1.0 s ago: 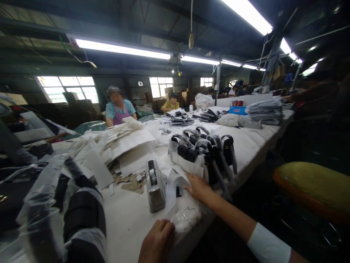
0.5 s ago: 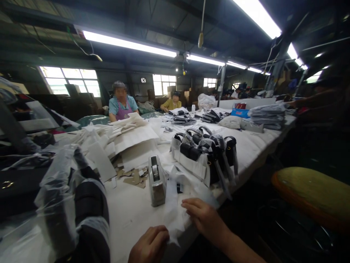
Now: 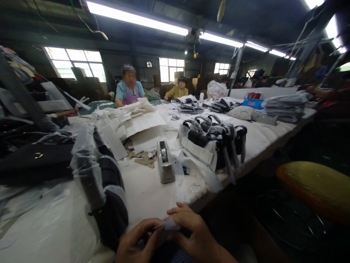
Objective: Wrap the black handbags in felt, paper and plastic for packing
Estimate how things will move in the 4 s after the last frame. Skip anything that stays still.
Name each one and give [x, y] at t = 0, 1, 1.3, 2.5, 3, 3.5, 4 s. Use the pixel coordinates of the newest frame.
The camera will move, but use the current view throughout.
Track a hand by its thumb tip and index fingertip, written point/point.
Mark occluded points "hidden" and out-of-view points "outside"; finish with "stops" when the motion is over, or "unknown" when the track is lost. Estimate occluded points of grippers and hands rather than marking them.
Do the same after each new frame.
translucent plastic sleeve: [168, 225] [154, 235] [175, 232] [175, 206] [159, 226] outside outside
left hand: [160, 230]/[158, 229] [145, 234]/[148, 231] [168, 250]/[169, 254] [154, 178]/[151, 168] [136, 237]/[138, 234] outside outside
right hand: [170, 241]/[165, 223] [178, 220]/[172, 218] [176, 218]/[172, 222] [181, 184]/[180, 181] [184, 218]/[182, 213] [134, 238]/[130, 229] outside

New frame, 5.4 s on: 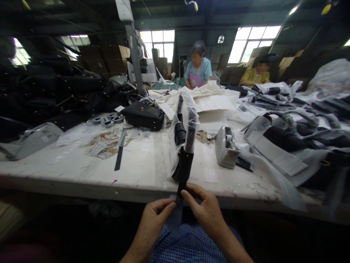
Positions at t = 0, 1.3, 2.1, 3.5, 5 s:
black handbag with wrapped handle: [182, 145] [185, 135] [181, 133] [180, 135] hidden
translucent plastic sleeve: [175, 216] [185, 191] [176, 187] [171, 191] hidden
left hand: [176, 203]/[179, 198] [184, 166]/[180, 161] [178, 162]/[176, 161] [165, 168]/[167, 168] unknown
right hand: [183, 191]/[180, 187] [190, 160]/[186, 164] [181, 158]/[183, 172] [181, 158]/[180, 174] [236, 137]/[233, 142]

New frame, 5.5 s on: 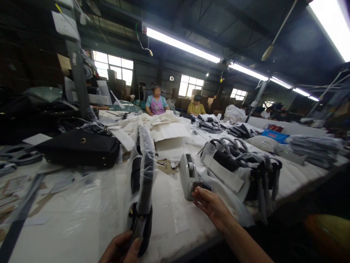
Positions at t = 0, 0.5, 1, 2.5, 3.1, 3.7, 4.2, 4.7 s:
black handbag with wrapped handle: hidden hidden [140, 184] [138, 185] [132, 181] [131, 182] [137, 190] [138, 198]
translucent plastic sleeve: hidden hidden [129, 258] outside hidden hidden outside outside
piece of clear tape: [194, 191] [186, 213] [135, 230] [140, 240] hidden hidden hidden hidden
right hand: [199, 189]/[197, 190] [189, 209]/[188, 212] [134, 231]/[139, 242] [142, 233]/[139, 247] [124, 243]/outside [122, 250]/outside [162, 206]/[159, 193] [141, 202]/[143, 184]

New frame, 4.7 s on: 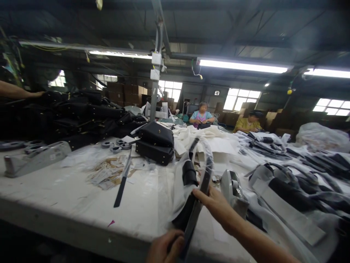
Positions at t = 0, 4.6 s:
black handbag with wrapped handle: [189, 186] [167, 179]
translucent plastic sleeve: [188, 237] [133, 190]
left hand: [183, 237]/[188, 243] [144, 156]/[143, 156]
right hand: [194, 187]/[193, 178] [171, 195]/[167, 182]

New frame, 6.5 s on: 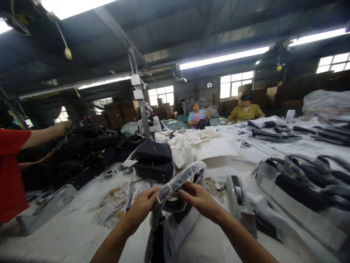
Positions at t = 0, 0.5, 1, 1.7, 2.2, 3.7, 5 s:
black handbag with wrapped handle: [174, 226] [174, 229] [171, 234] [172, 227] [185, 230] [182, 237] [186, 206]
coiled black strap in plastic: [174, 203] [188, 209] [183, 210] [182, 203] [189, 195] [184, 192] [176, 184]
left hand: [166, 190]/[169, 192] [152, 182]/[152, 175] [160, 182]/[158, 176] [170, 179]/[170, 186] [184, 185]/[186, 184] [185, 193]/[185, 189] [173, 187]/[173, 192]
right hand: [180, 191]/[174, 185] [200, 209]/[192, 199] [196, 217]/[188, 204] [182, 209]/[184, 197] [191, 197]/[193, 186] [186, 188]/[182, 186] unknown

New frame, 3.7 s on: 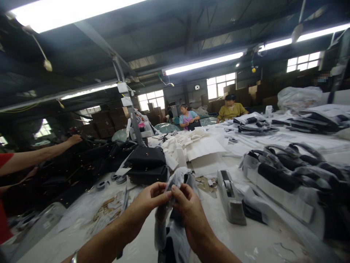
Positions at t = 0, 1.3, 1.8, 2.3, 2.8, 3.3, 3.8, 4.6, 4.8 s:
black handbag with wrapped handle: [175, 232] [178, 205] [175, 205] [178, 208] [178, 208] [180, 217] [180, 220] [174, 217] [173, 215]
coiled black strap in plastic: [174, 190] [166, 184] [164, 185] [167, 184] [166, 186] [169, 188] [170, 187] [164, 187] [167, 186]
brown cardboard strip: hidden hidden [202, 179] [203, 173] [201, 160] [180, 194] [165, 181] [155, 183] [157, 182]
left hand: [174, 191]/[175, 188] [163, 188]/[165, 192] [163, 186]/[165, 191] [165, 185]/[166, 189] [164, 185]/[165, 189] [167, 186]/[171, 186] [170, 187]/[173, 187] [165, 188]/[169, 185] [166, 188]/[170, 187]

